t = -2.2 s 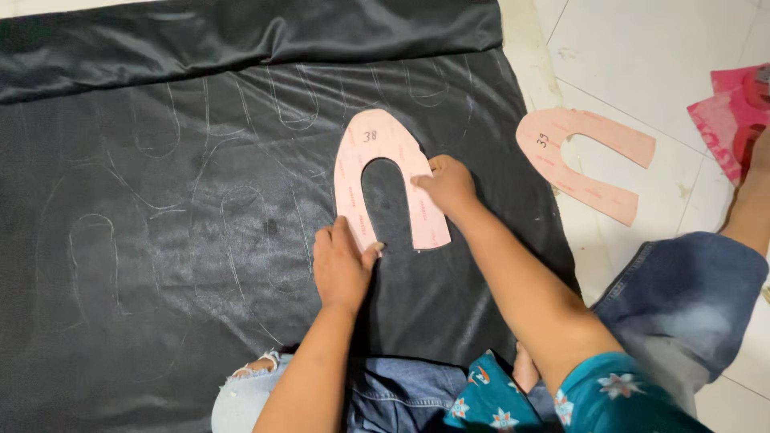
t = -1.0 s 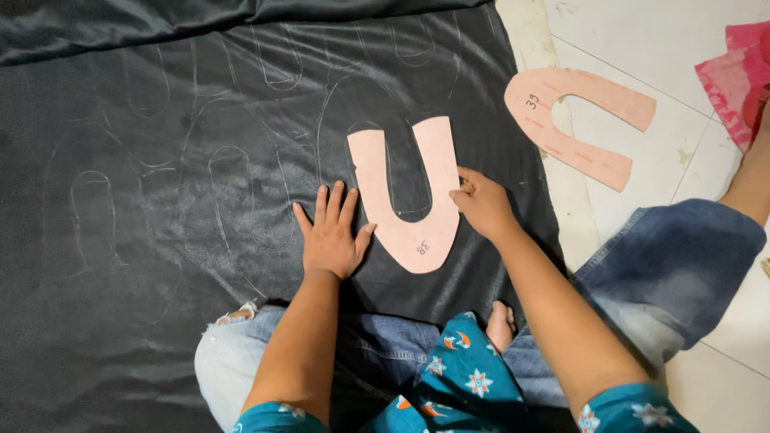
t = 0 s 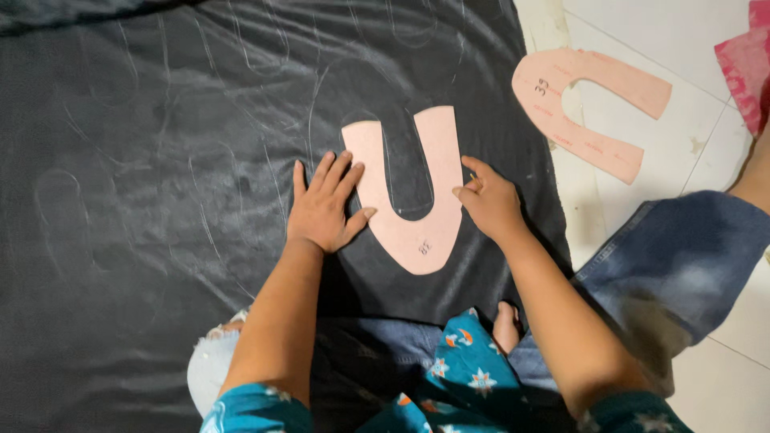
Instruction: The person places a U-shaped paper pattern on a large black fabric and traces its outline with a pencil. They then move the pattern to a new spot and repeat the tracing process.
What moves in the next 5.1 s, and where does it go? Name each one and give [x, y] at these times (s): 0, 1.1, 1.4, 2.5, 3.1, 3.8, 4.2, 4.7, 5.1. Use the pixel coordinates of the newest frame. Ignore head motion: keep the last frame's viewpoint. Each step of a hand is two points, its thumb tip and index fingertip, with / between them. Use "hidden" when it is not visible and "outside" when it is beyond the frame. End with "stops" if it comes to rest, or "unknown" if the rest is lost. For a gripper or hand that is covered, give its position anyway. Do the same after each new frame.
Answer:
left hand: [374, 211]/[357, 164] [372, 205]/[357, 164] [372, 207]/[356, 166] [366, 205]/[352, 163] [349, 200]/[354, 164] [371, 214]/[349, 163] [378, 222]/[352, 163] stops

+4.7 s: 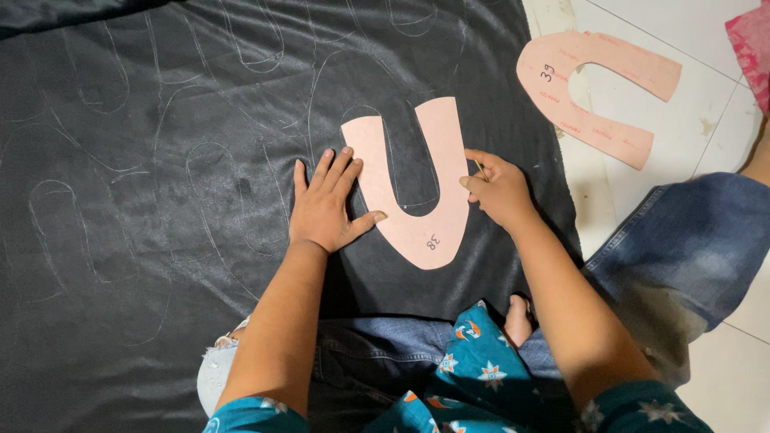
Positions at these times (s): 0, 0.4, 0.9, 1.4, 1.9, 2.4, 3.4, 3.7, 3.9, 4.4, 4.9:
pink U-shaped paper pattern marked 38: [425, 229] [426, 229] [429, 231] [436, 228] [451, 227] [457, 236] [462, 238] [445, 226] [442, 227] [435, 227] [434, 227]
thin yellowish pencil: [481, 170] [481, 172] [481, 169] [488, 163] [388, 161] [370, 195] [372, 199] [357, 148] [358, 144] [354, 130] [349, 109]
left hand: [385, 218]/[355, 160] [386, 217]/[356, 162] [389, 220]/[372, 161] [395, 231]/[382, 153] [419, 216]/[392, 179] [440, 235]/[424, 214] [437, 223]/[432, 208] [424, 210]/[385, 174] [426, 219]/[401, 192] [397, 196]/[400, 176] [393, 197]/[384, 152]
right hand: [464, 181]/[463, 155] [465, 183]/[467, 156] [466, 187]/[468, 155] [473, 181]/[482, 151] [389, 153]/[390, 153] [367, 196]/[373, 196] [378, 201]/[377, 208] [354, 145]/[361, 145] [351, 147]/[359, 148] [349, 130]/[354, 131] [342, 112]/[347, 111]

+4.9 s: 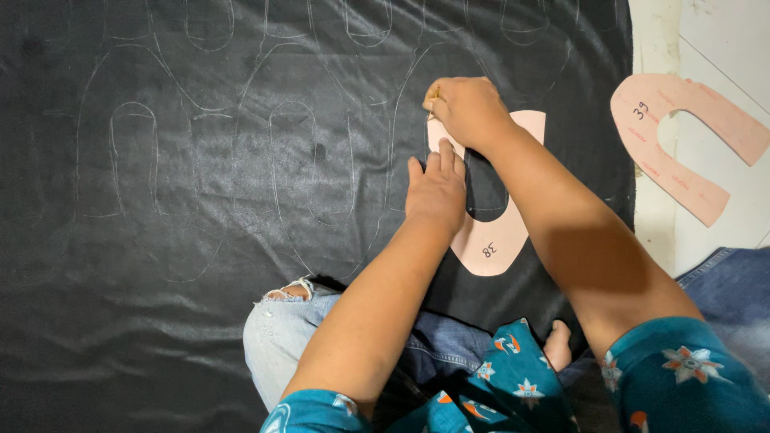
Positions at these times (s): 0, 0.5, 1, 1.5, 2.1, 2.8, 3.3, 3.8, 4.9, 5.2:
thin yellowish pencil: [434, 100] [436, 97] [452, 104] [485, 107] [484, 127] [485, 196] [488, 212] [508, 222] [492, 212] [526, 193]
left hand: [453, 197]/[453, 150] [452, 197]/[455, 147] [450, 195]/[455, 146] [449, 188]/[459, 139] [444, 207]/[461, 143] [451, 226]/[465, 144] [457, 218]/[465, 145] stops
right hand: [428, 102]/[431, 102] [430, 97]/[433, 97] [450, 108]/[446, 104] [483, 107]/[480, 106] [481, 130]/[482, 126] [485, 198]/[481, 195] [496, 216]/[489, 209] [509, 224]/[505, 225] [493, 216]/[488, 216] [529, 195]/[523, 198]

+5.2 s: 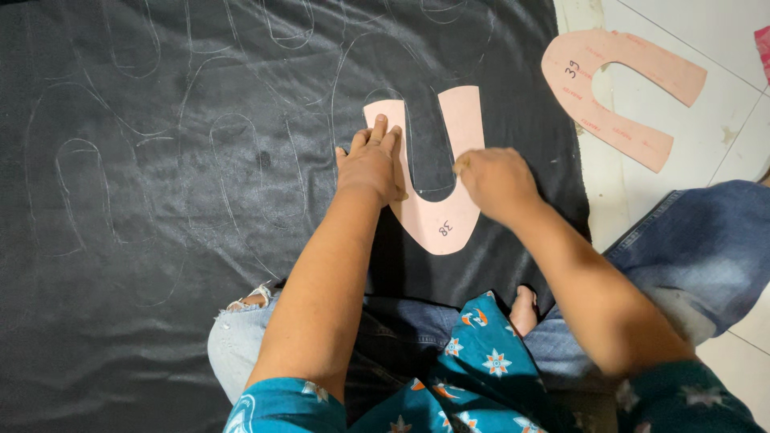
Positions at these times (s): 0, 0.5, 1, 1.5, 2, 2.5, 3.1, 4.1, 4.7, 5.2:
pink U-shaped paper pattern marked 38: [438, 214] [439, 215] [444, 217] [445, 217] [445, 217] [445, 218] [455, 216] [458, 219] [457, 228] [452, 229]
thin yellowish pencil: [461, 165] [456, 126] [448, 100] [450, 85] [474, 85] [486, 87] [489, 111] [496, 141] [495, 203] [492, 208]
left hand: [404, 201]/[398, 126] [402, 172]/[400, 126] [414, 184]/[451, 128] [414, 184]/[454, 128] [416, 177]/[452, 125] [416, 188]/[452, 129] [472, 196]/[454, 126] [470, 192]/[464, 153] [455, 224]/[452, 147] [454, 222]/[428, 146]
right hand: [464, 166]/[460, 170] [456, 127]/[455, 129] [446, 98]/[449, 101] [446, 85]/[447, 87] [472, 85]/[471, 82] [485, 87]/[483, 87] [488, 110]/[489, 112] [499, 142]/[498, 139] [493, 204]/[491, 203] [492, 210]/[489, 208]

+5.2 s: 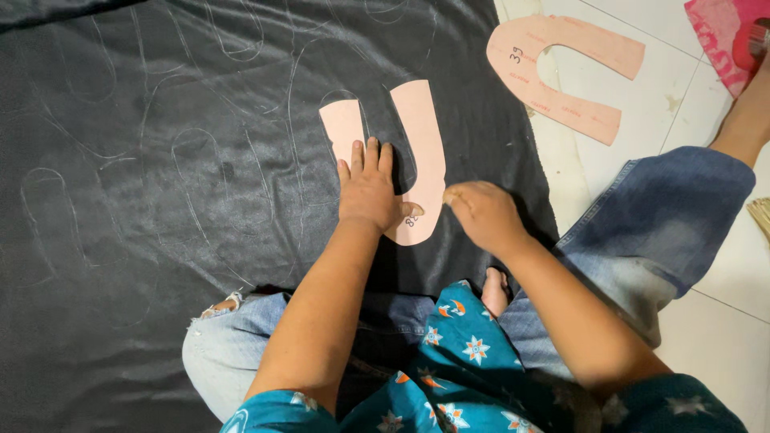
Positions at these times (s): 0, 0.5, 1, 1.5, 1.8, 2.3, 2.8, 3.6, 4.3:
pink U-shaped paper pattern marked 38: [417, 221] [417, 222] [405, 208] [402, 208] [399, 200] [424, 226] [364, 175] [360, 158] [403, 202]
thin yellowish pencil: [452, 196] [446, 222] [430, 244] [406, 248] [376, 228] [392, 193] [366, 210] [353, 193] hidden
left hand: [419, 214]/[385, 143] [420, 217]/[379, 144] [391, 218]/[378, 143] [382, 222]/[364, 149] [373, 213]/[365, 160] [400, 204]/[383, 196] [423, 233]/[423, 210] [426, 231]/[425, 203] [391, 221]/[382, 199]
right hand: [452, 198]/[450, 197] [446, 224]/[443, 221] [430, 249]/[426, 244] [407, 250]/[404, 246] [376, 230]/[376, 225] [404, 199]/[398, 193] [366, 215]/[367, 216] [357, 196]/[354, 199] [423, 161]/[419, 158]

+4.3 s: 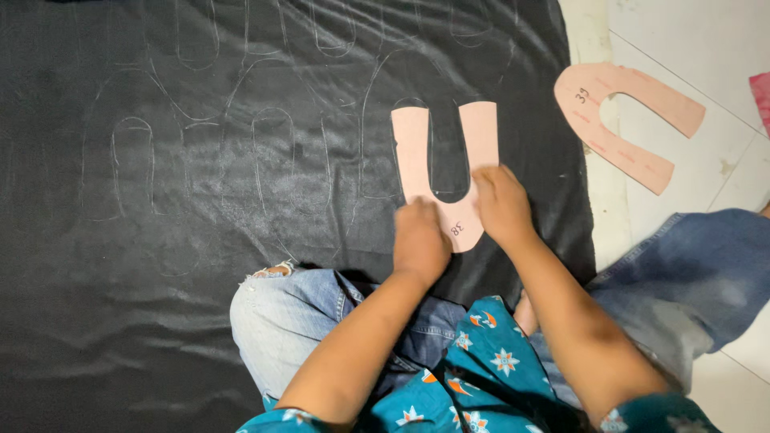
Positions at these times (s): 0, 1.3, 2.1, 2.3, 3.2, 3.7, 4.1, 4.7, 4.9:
pink U-shaped paper pattern marked 38: [454, 214] [360, 209] [362, 211] [362, 210] [362, 210] [362, 210] [363, 211] [359, 212] [324, 209]
left hand: [437, 231]/[432, 208] [333, 209]/[333, 211] [340, 212]/[339, 220] [341, 211]/[337, 221] [342, 211]/[335, 214] [343, 210]/[332, 211] [343, 211]/[336, 217] [335, 206]/[333, 214] [293, 199]/[272, 198]
right hand: [482, 178]/[478, 175] [471, 237]/[470, 231] [469, 243]/[469, 240] [467, 240]/[468, 237] [468, 240]/[468, 238] [468, 239]/[468, 236] [469, 238]/[468, 236] [475, 236]/[474, 233] [485, 224]/[485, 221]

